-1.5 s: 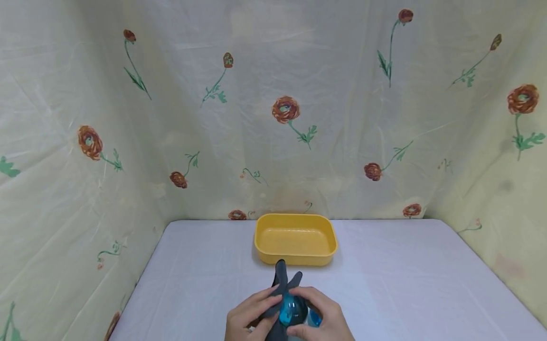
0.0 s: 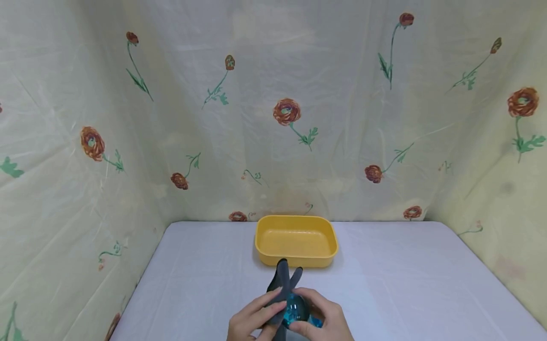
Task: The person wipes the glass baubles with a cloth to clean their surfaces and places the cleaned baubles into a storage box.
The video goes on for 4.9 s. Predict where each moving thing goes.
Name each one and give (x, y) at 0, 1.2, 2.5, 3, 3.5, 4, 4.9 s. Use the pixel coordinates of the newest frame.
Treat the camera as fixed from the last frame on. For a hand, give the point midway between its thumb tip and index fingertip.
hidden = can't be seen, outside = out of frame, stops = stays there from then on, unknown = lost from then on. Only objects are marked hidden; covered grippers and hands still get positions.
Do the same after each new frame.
left hand: (291, 298) (293, 300) (293, 298) (293, 295) (288, 296) (287, 294) (283, 290)

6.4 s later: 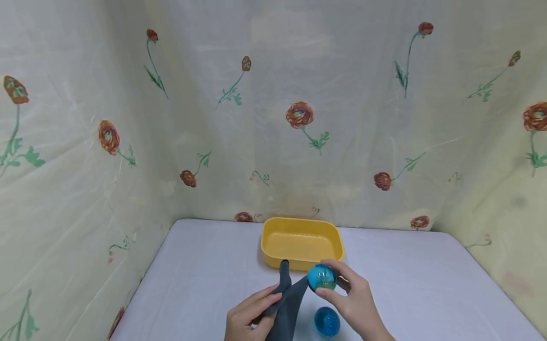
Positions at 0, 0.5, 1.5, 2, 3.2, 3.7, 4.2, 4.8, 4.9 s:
blue glass bauble: (321, 279) (320, 269) (318, 257) (317, 253) (315, 249) (313, 250) stops
right hand: (325, 265) (322, 256) (322, 245) (320, 241) (318, 238) (315, 241) (314, 242) stops

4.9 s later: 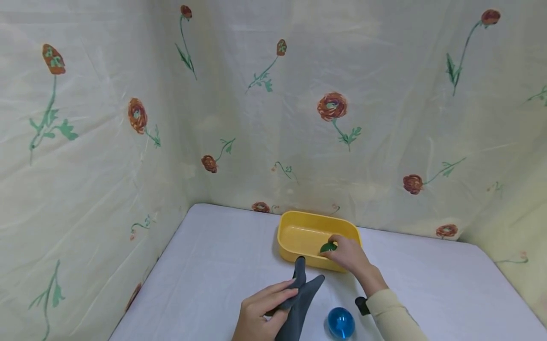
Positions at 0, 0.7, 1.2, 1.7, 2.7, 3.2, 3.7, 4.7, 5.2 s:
right hand: (332, 244) (332, 242) (335, 239) (340, 238) (350, 246) (347, 259) (344, 279) (343, 309) (341, 315)

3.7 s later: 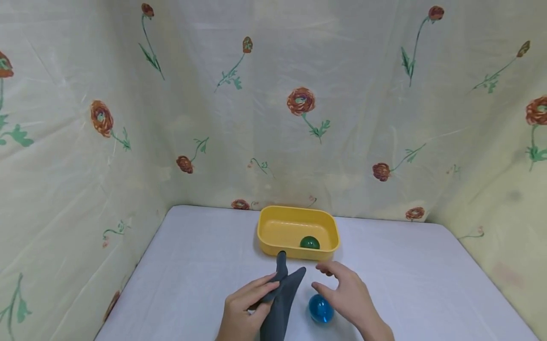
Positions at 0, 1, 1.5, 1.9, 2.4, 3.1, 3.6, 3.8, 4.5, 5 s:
blue glass bauble: (320, 309) (321, 307) (321, 310) (320, 312) (318, 303) (316, 290) (302, 291) (296, 294) (293, 298) (292, 298)
right hand: (321, 267) (322, 294) (320, 300) (319, 301) (319, 292) (319, 278) (306, 280) (299, 282) (295, 289) (294, 291)

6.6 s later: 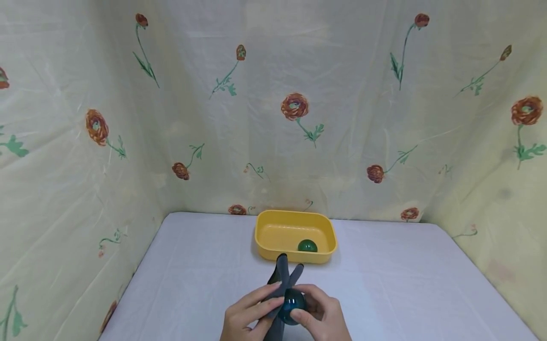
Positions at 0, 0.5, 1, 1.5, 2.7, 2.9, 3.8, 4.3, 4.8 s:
right hand: (301, 284) (297, 285) (295, 290) (293, 295) (296, 288) (296, 286) (298, 282) (295, 285) (293, 288)

